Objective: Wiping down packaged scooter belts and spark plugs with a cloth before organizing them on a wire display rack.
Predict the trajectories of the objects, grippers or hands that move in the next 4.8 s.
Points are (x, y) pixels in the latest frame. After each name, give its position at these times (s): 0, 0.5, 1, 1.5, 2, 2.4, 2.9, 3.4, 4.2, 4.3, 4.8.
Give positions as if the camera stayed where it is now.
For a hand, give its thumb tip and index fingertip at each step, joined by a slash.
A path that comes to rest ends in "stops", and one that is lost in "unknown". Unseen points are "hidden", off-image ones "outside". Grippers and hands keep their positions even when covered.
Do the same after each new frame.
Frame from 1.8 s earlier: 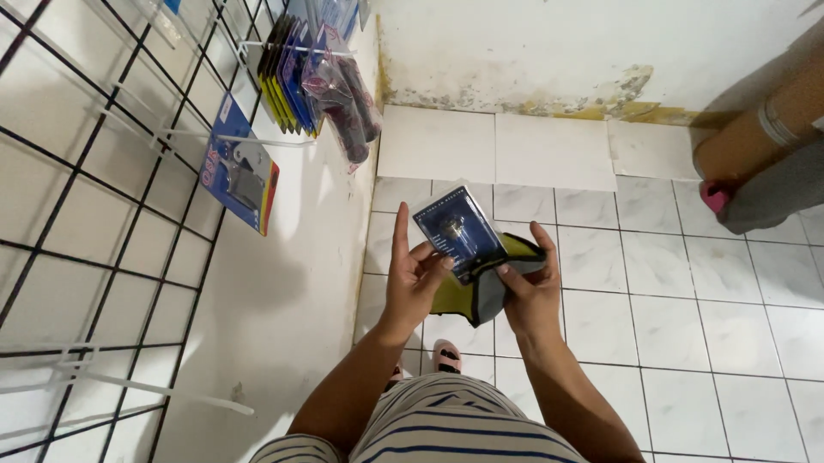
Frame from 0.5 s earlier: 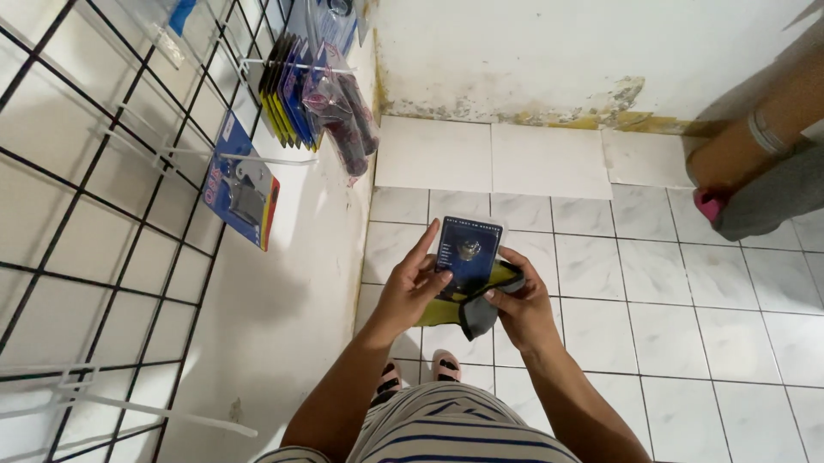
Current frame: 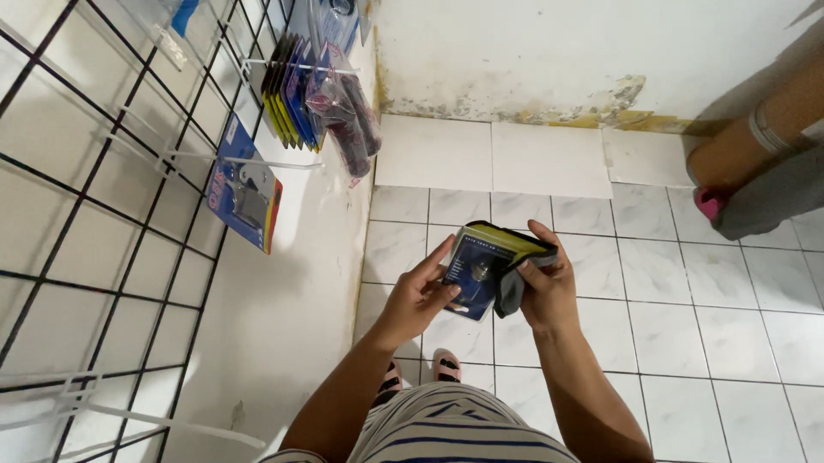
blue blister pack: (474, 274) (473, 272) (470, 290) (465, 302) (467, 278) (475, 252) (476, 239) (473, 243) (467, 239) (473, 240) (473, 248)
yellow and gray cloth: (512, 266) (480, 316) (503, 266) (485, 274) (506, 274) (503, 279) (484, 285) (480, 283) (497, 258) (493, 262) (501, 260)
left hand: (455, 289)/(448, 237) (454, 287)/(447, 236) (454, 303)/(475, 262) (449, 307)/(480, 270) (452, 293)/(448, 242) (451, 280)/(446, 238) (456, 283)/(438, 243) (459, 287)/(430, 243) (456, 286)/(434, 241) (457, 289)/(438, 240) (453, 290)/(441, 242)
right hand: (514, 265)/(531, 227) (500, 281)/(515, 245) (506, 286)/(518, 241) (492, 291)/(499, 244) (510, 271)/(519, 242) (528, 256)/(540, 233) (478, 275)/(516, 234) (467, 281)/(543, 228) (482, 270)/(549, 208) (473, 281)/(535, 213) (491, 278)/(544, 204)

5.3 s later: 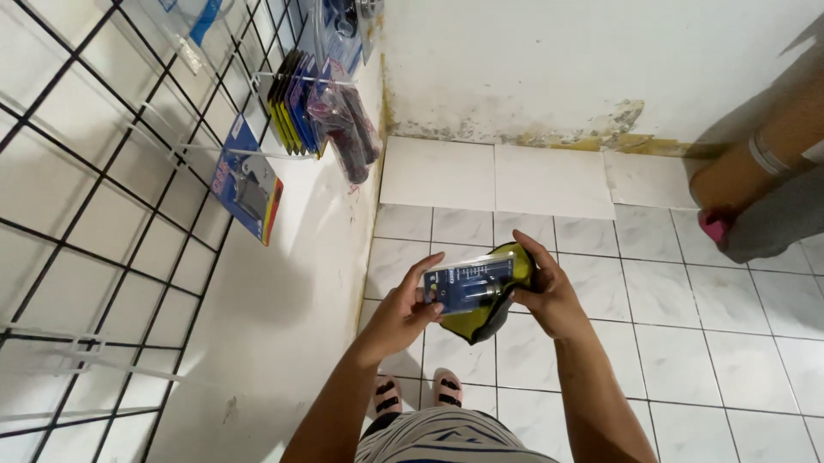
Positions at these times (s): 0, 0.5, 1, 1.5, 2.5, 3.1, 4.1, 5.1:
blue blister pack: (467, 283) (448, 258) (452, 265) (429, 245) (442, 253) (445, 257) (452, 268) (455, 273)
yellow and gray cloth: (491, 309) (463, 303) (468, 311) (513, 290) (497, 293) (499, 307) (487, 306) (498, 292)
left hand: (442, 307)/(442, 251) (438, 292)/(424, 256) (435, 291)/(431, 254) (416, 275)/(414, 250) (427, 278)/(425, 252) (434, 286)/(433, 258) (423, 277)/(448, 268) (424, 274)/(456, 262)
right hand: (506, 298)/(520, 233) (465, 298)/(498, 251) (481, 306)/(508, 254) (465, 342)/(464, 305) (471, 317)/(461, 308) (485, 305)/(505, 294) (480, 330)/(486, 299) (491, 314)/(491, 284)

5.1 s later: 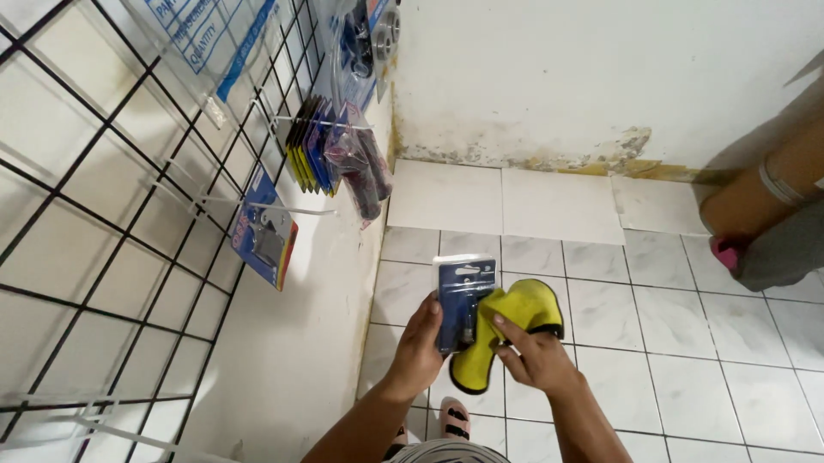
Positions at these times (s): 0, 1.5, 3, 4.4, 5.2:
blue blister pack: (463, 304) (467, 304) (464, 316) (462, 320) (441, 305)
yellow and gray cloth: (506, 322) (512, 308) (508, 325) (501, 329) (476, 349)
left hand: (432, 305)/(464, 292) (446, 306)/(472, 289) (442, 321)/(469, 308) (447, 328)/(467, 314) (405, 307)/(433, 299)
right hand: (499, 344)/(500, 314) (491, 344)/(489, 307) (497, 359)/(470, 326) (490, 359)/(480, 330) (464, 392)/(469, 348)

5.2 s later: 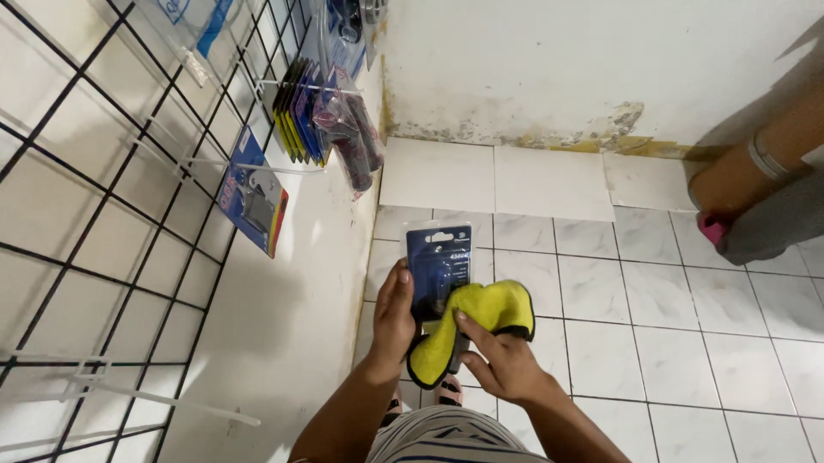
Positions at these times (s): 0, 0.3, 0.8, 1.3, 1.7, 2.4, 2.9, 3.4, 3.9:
blue blister pack: (439, 271) (452, 277) (444, 273) (432, 269) (426, 263) (431, 269) (447, 263) (447, 259) (444, 247)
yellow and gray cloth: (474, 316) (490, 297) (483, 301) (469, 312) (469, 314) (474, 319) (489, 294) (484, 288) (483, 285)
left hand: (403, 273)/(431, 266) (429, 287)/(454, 285) (414, 284)/(443, 271) (399, 277)/(425, 270) (390, 273)/(418, 266) (397, 280)/(424, 273) (422, 283)/(444, 276) (433, 289)/(448, 271) (427, 277)/(442, 257)
right hand: (462, 357)/(466, 315) (482, 327)/(496, 281) (462, 329)/(475, 278) (453, 346)/(462, 297) (448, 348)/(459, 297) (454, 347)/(464, 301) (458, 321)/(459, 281) (463, 312)/(461, 272) (469, 329)/(454, 269)

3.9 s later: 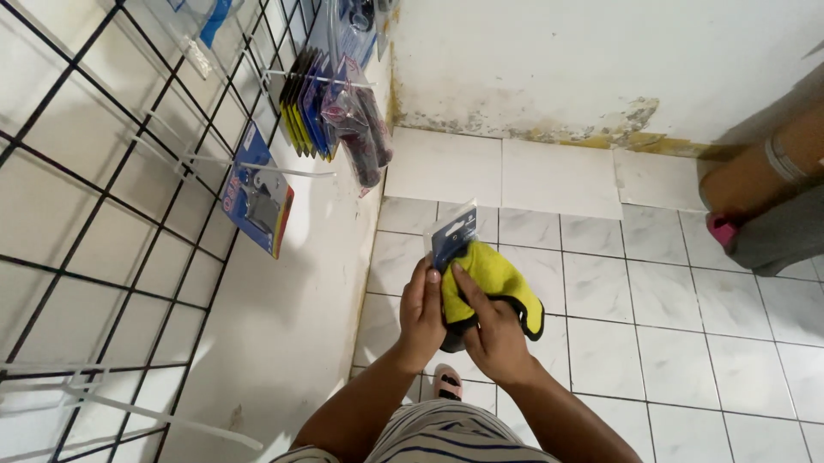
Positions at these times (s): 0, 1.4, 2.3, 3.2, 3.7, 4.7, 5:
yellow and gray cloth: (489, 286) (499, 286) (494, 294) (486, 291) (493, 295) (490, 308) (490, 296)
right hand: (473, 330)/(460, 268) (467, 309)/(449, 303) (461, 315)/(453, 288) (454, 302)/(445, 272) (461, 315)/(444, 301) (453, 328)/(446, 298) (455, 318)/(445, 280)

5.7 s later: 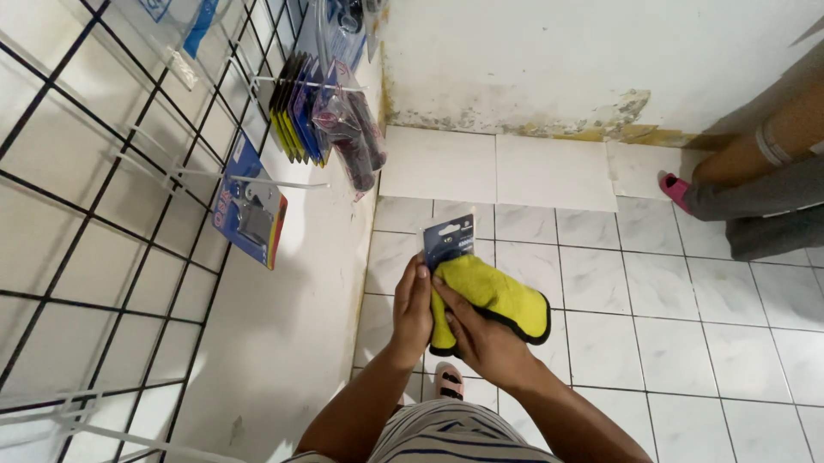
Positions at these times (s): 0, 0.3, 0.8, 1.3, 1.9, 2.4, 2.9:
blue blister pack: (448, 248) (457, 247) (468, 237) (484, 219) (474, 211) (458, 226) (463, 239)
yellow and gray cloth: (489, 293) (497, 289) (501, 286) (500, 276) (495, 274) (483, 289) (488, 303)
left hand: (424, 271)/(442, 251) (431, 275)/(450, 259) (439, 264)/(459, 249) (444, 230)/(470, 228) (445, 226)/(474, 232) (432, 237)/(479, 240) (422, 241)/(471, 239)
right hand: (449, 320)/(439, 283) (459, 309)/(450, 272) (467, 305)/(457, 266) (464, 292)/(450, 252) (456, 285)/(448, 246) (440, 310)/(428, 275) (449, 323)/(436, 285)

